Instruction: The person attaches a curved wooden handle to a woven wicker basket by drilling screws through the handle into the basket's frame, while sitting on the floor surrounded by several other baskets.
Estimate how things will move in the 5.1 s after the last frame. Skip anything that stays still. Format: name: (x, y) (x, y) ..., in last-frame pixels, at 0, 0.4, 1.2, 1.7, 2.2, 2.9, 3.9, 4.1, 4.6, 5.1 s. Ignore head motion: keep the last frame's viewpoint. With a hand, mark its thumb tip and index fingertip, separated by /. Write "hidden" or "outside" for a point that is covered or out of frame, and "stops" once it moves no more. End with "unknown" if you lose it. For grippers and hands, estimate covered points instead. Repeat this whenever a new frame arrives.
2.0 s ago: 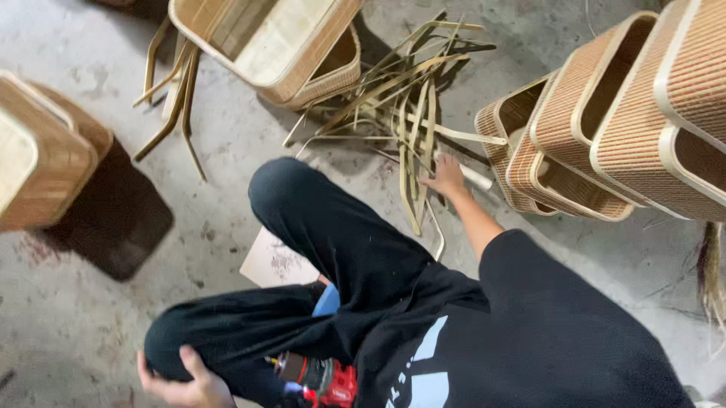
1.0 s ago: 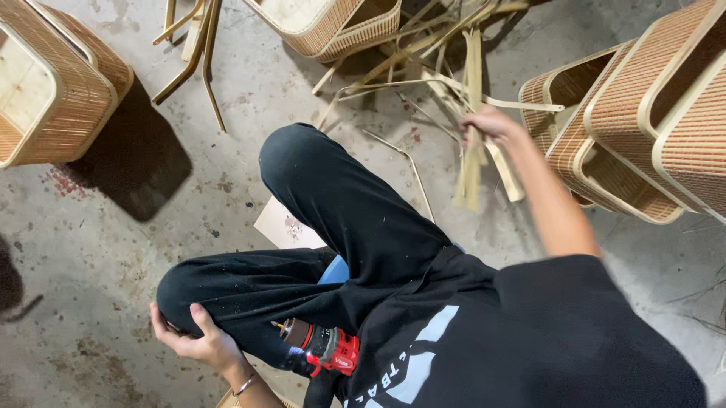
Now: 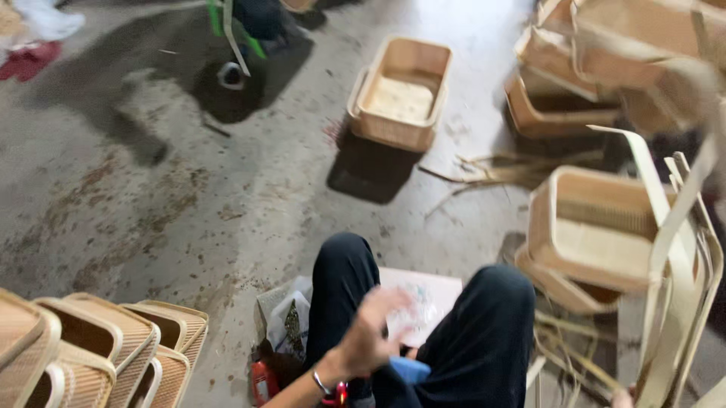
woven rectangular basket: (601, 232) (601, 232) (601, 232) (601, 232) (601, 232) (601, 232) (601, 232) (601, 232) (601, 232) (581, 145)
bundle of bamboo strips: (675, 272) (360, 247) (260, 100) (251, 127) stops
curved bamboo handle: hidden hidden hidden hidden hidden (546, 342) (366, 134) (343, 92) (389, 103) (417, 100)
left hand: (406, 328)/(406, 303) (361, 313)/(390, 251) (259, 96)/(254, 104) (371, 224)/(361, 209) (366, 227)/(361, 206) (366, 232)/(361, 212) (387, 215)/(396, 220) (386, 135)/(392, 135) (414, 142)/(415, 143) (420, 175)/(416, 176)

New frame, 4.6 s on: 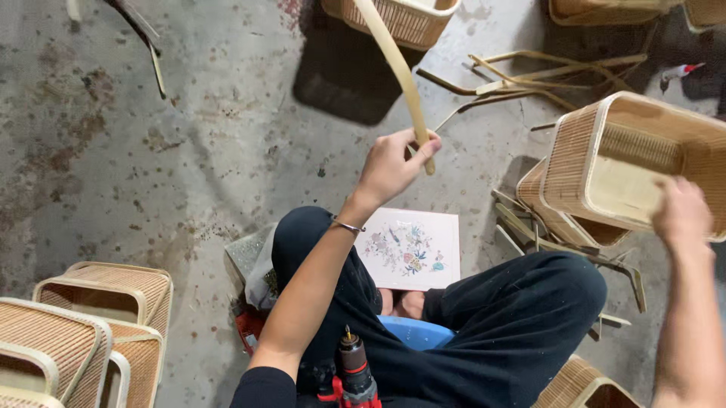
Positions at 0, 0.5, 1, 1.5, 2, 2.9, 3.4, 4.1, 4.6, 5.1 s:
woven rectangular basket: (641, 162) (651, 149) (516, 204) (467, 286) (463, 298) (479, 311) (487, 313) (445, 276) (441, 253) (450, 244)
curved bamboo handle: (395, 62) (444, 62) (233, 243) (435, 301) (448, 312) (473, 331) (480, 344) (456, 350) (458, 325) (473, 311)
left hand: (432, 142)/(433, 138) (437, 194)/(430, 189) (403, 315)/(404, 306) (435, 386)/(434, 358) (439, 380)/(444, 344) (450, 385)/(459, 348) (459, 389)/(467, 357) (221, 370)/(216, 352) (267, 285)/(269, 285) (270, 278)/(271, 278)
right hand: (655, 205)/(656, 178) (659, 203)/(675, 206) (564, 282)/(605, 274) (487, 392)/(516, 388) (483, 394)/(513, 389) (449, 397)/(449, 383) (452, 396)/(452, 382) (453, 367)/(453, 360) (462, 343)/(460, 334) (481, 334)/(477, 327)

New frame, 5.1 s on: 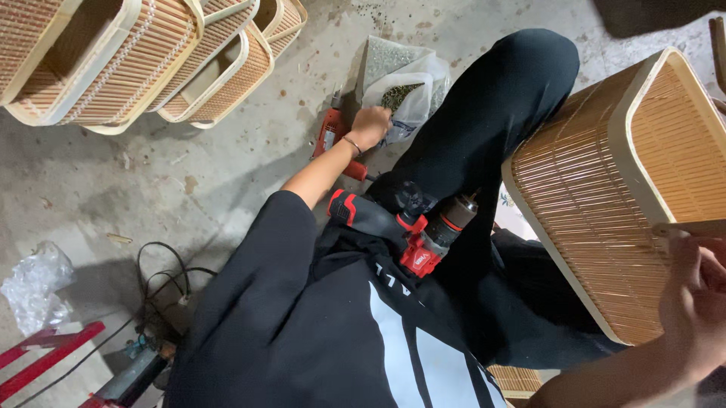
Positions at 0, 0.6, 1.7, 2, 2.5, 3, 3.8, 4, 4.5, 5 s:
woven rectangular basket: (626, 187) (654, 219) (659, 247) (655, 244) (654, 254) (642, 252) (636, 257) stops
red cordless drill: (431, 238) (431, 238) (431, 238) (430, 255) (424, 267) (463, 317) (485, 321) (485, 322) (477, 315) (473, 312)
curved bamboo handle: (694, 229) outside (717, 237) (710, 235) (695, 238) (678, 239) (670, 245) stops
left hand: (387, 117)/(385, 119) (449, 174)/(451, 167) (504, 222)/(501, 214) (423, 269)/(490, 255) (432, 303)/(484, 273) (510, 376)/(556, 323) (524, 383)/(582, 325) (527, 384)/(581, 322) (530, 372)/(583, 340) (534, 379)/(575, 318)
right hand: (685, 252)/(676, 247) (707, 263)/(725, 265) (718, 278)/outside (725, 279)/outside outside (700, 283)/(724, 280) (686, 286)/(709, 287) stops

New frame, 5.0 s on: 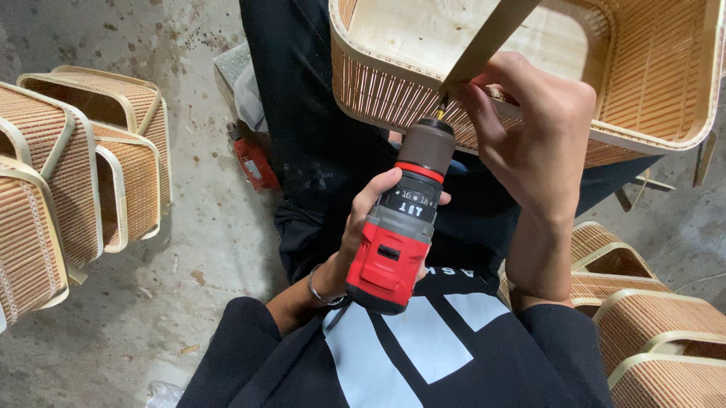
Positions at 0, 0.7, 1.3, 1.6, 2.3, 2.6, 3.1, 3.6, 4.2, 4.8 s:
woven rectangular basket: (522, 68) (511, 59) (509, 54) (503, 61) (493, 55) (487, 47) stops
red cordless drill: (399, 224) (403, 232) (399, 228) (361, 234) (325, 211) stops
curved bamboo handle: (491, 40) (518, 12) (518, 2) (513, 12) (480, 42) outside stops
curved bamboo handle: hidden hidden hidden hidden hidden hidden hidden hidden (658, 185) (699, 158)
left hand: (434, 258)/(402, 185) (438, 263)/(401, 181) (430, 269)/(398, 190) (382, 250)/(373, 197) (251, 154)/(242, 145) (276, 160)/(264, 156) (278, 148)/(269, 149) (275, 138)/(270, 139) (257, 130)/(254, 131) (258, 114)/(260, 104)
right hand: (463, 80)/(470, 69) (449, 97)/(456, 83) (449, 99)/(457, 82) (465, 103)/(478, 79) (489, 125)/(502, 97) (662, 168)/(673, 161) (514, 182)/(509, 193) (504, 159)/(493, 162) (662, 220)/(655, 198) (668, 168)/(704, 144)

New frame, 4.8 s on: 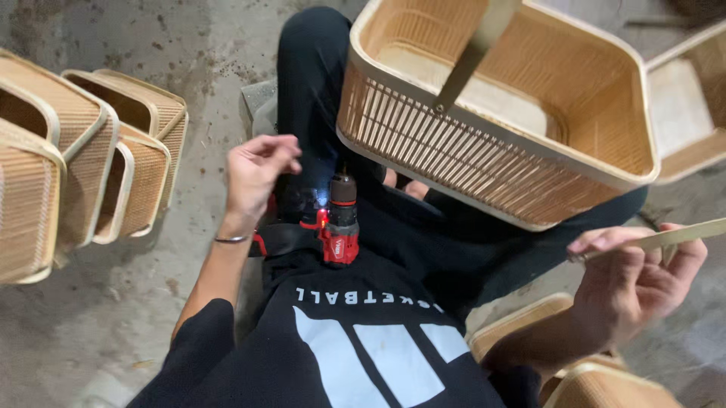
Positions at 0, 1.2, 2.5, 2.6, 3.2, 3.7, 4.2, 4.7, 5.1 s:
woven rectangular basket: (497, 108) (461, 100) (461, 103) (465, 101) (477, 99) (465, 92) (457, 91) stops
red cordless drill: (336, 224) (336, 224) (329, 228) (330, 227) (350, 265) (454, 276) (461, 275) (466, 273) (471, 272)
curved bamboo handle: (658, 239) (623, 90) (603, 99) (605, 101) (615, 98) (611, 95) (601, 96) stops
left hand: (289, 145)/(292, 136) (337, 156)/(325, 149) (309, 247)/(358, 207) (314, 242)/(361, 207) (394, 296)/(377, 234) (472, 316)/(480, 247) (477, 316)/(483, 242) (480, 314)/(484, 238) (481, 311)/(486, 236)
right hand: (632, 244)/(663, 228) (561, 147)/(616, 88) (556, 142)/(612, 92) (557, 142)/(612, 94) (549, 147)/(601, 100) (534, 157)/(580, 116) (526, 157)/(572, 114) stops

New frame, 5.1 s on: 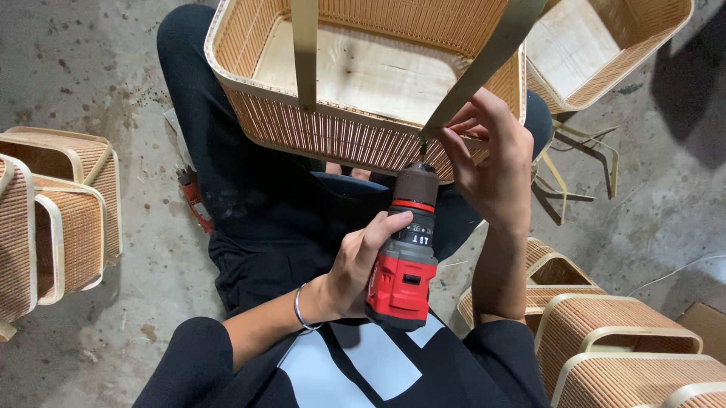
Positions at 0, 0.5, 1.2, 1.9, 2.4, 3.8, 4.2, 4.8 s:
woven rectangular basket: (365, 75) (363, 76) (361, 78) (358, 77) (363, 76) (432, 175) (490, 211) (473, 199)
red cordless drill: (405, 252) (404, 251) (403, 250) (389, 247) (385, 242) (245, 286) stops
curved bamboo handle: (305, 51) (305, 51) (305, 51) (305, 51) (305, 51) outside outside outside
curved bamboo handle: (488, 62) (487, 64) (487, 68) (482, 64) (486, 64) outside outside outside
left hand: (423, 287)/(404, 216) (422, 285)/(402, 214) (420, 288)/(398, 212) (411, 285)/(388, 208) (407, 281)/(385, 208) outside outside (288, 135)/(316, 101)
right hand: (434, 129)/(459, 84) (433, 133)/(456, 87) (431, 136)/(451, 94) (427, 134)/(447, 99) (436, 133)/(461, 87) (555, 118)/(543, 116) (717, 180)/(661, 180) (697, 127)/(642, 121)

